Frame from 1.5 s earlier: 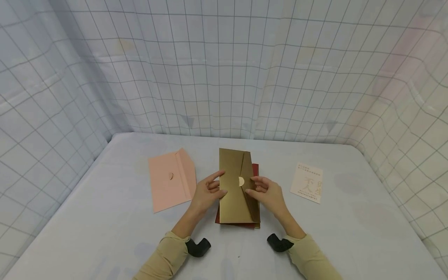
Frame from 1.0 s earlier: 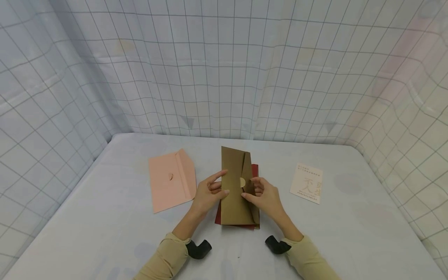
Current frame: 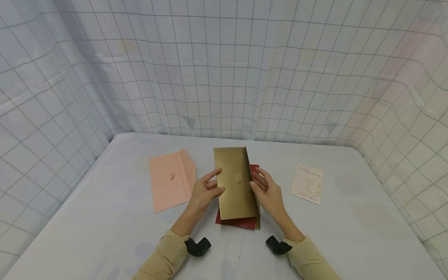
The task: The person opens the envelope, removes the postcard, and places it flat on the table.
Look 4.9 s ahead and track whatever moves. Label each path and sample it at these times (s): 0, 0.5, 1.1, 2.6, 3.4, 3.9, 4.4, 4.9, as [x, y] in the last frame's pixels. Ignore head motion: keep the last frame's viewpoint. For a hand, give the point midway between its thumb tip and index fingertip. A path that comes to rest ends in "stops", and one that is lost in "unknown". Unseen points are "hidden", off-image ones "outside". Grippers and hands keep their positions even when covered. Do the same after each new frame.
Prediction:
gold envelope: [234, 184] [236, 181] [237, 179] [240, 180] [243, 183] [246, 186] stops
left hand: [216, 179] [214, 177] [214, 176] [216, 175] [220, 178] [224, 181] stops
right hand: [245, 176] [254, 170] [259, 169] [253, 174] [249, 176] [249, 175] [246, 179] [247, 180]

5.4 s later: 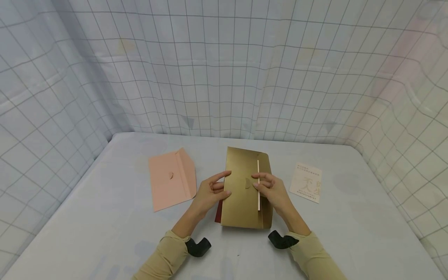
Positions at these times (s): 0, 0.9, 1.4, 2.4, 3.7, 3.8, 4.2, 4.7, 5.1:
gold envelope: [245, 188] [244, 188] [245, 188] [242, 186] [237, 183] [237, 183] [235, 182] [232, 181] [230, 180]
left hand: [224, 182] [223, 182] [223, 182] [219, 180] [214, 177] [214, 177] [212, 176] [210, 175] [208, 175]
right hand: [246, 180] [246, 180] [246, 181] [251, 178] [254, 177] [254, 177] [256, 176] [259, 176] [261, 175]

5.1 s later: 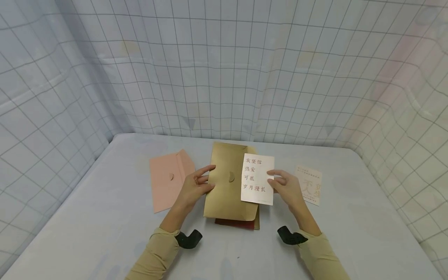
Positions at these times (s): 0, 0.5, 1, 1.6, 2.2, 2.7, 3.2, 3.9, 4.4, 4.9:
gold envelope: [230, 181] [228, 180] [225, 178] [223, 178] [221, 176] [218, 176] [214, 175] [207, 173] [202, 171] [197, 169]
white postcard with large red Chinese characters: [258, 179] [258, 178] [261, 178] [263, 176] [266, 175] [269, 174] [277, 172] [287, 169] [292, 169] [297, 169]
left hand: [208, 176] [205, 175] [202, 173] [199, 173] [196, 172] [193, 171] [189, 170] [181, 168] [176, 167] [171, 166]
right hand: [261, 176] [263, 175] [265, 175] [268, 173] [271, 172] [274, 172] [282, 169] [292, 168] [298, 168] [301, 168]

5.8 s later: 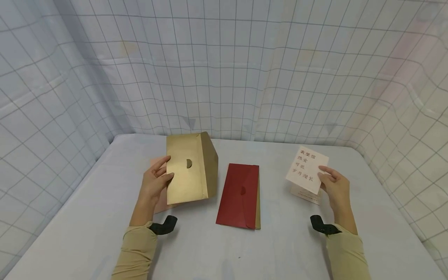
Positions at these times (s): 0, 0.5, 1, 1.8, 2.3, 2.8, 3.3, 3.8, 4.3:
gold envelope: [191, 168] [184, 168] [179, 170] [173, 171] [171, 175] [171, 177] stops
white postcard with large red Chinese characters: [307, 170] [310, 172] [311, 174] [312, 176] [313, 178] [312, 180] [312, 181] [311, 182] [310, 185]
left hand: [165, 165] [158, 165] [154, 168] [148, 170] [146, 172] [146, 176] stops
right hand: [311, 170] [313, 171] [313, 173] [315, 175] [316, 178] [316, 179] [315, 181] stops

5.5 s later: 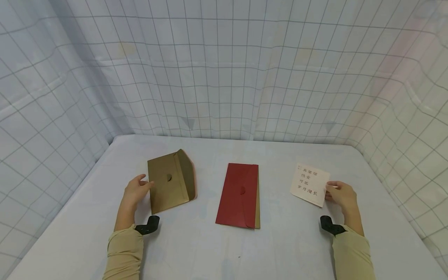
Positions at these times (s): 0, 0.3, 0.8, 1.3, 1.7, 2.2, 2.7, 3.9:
left hand: [141, 178] [141, 178] [143, 178] [147, 177] [152, 176] [159, 173] [168, 174] [187, 175]
right hand: [320, 186] [321, 186] [321, 185] [320, 183] [319, 181] [317, 180] [314, 181] [301, 175]

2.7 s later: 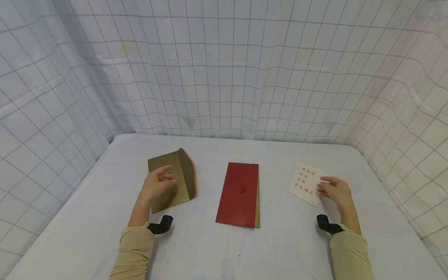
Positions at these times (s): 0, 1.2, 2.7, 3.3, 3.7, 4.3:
left hand: [168, 173] [187, 174] [205, 183] [210, 186] stops
right hand: [314, 181] [301, 174] [284, 178] [277, 180] [272, 182] [261, 187]

